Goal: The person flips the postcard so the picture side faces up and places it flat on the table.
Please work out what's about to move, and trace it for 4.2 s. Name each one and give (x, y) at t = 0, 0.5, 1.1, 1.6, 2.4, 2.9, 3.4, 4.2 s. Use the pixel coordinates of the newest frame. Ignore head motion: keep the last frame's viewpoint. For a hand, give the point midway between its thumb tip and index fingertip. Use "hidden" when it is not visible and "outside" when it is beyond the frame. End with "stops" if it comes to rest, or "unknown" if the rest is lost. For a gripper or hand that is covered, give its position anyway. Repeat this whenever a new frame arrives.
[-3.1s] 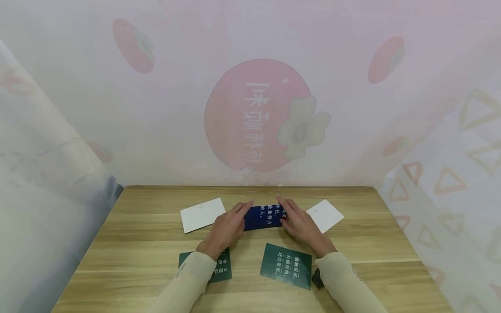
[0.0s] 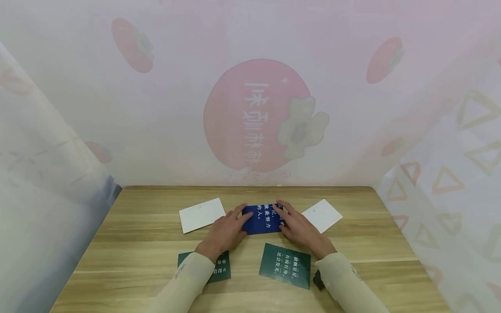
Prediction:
left hand: (241, 221) (241, 223) (240, 225) (239, 228) (233, 225) (228, 225) (224, 224) (218, 222)
right hand: (266, 214) (266, 218) (266, 222) (266, 223) (264, 222) (259, 221) (255, 220) (247, 219)

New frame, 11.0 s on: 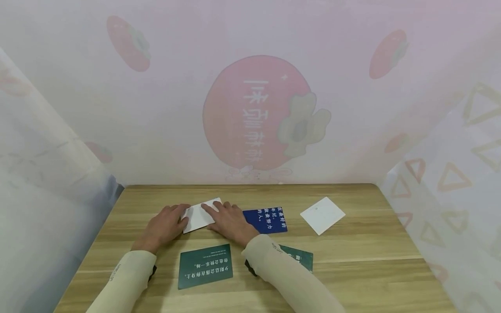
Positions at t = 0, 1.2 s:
left hand: (181, 211) (186, 222)

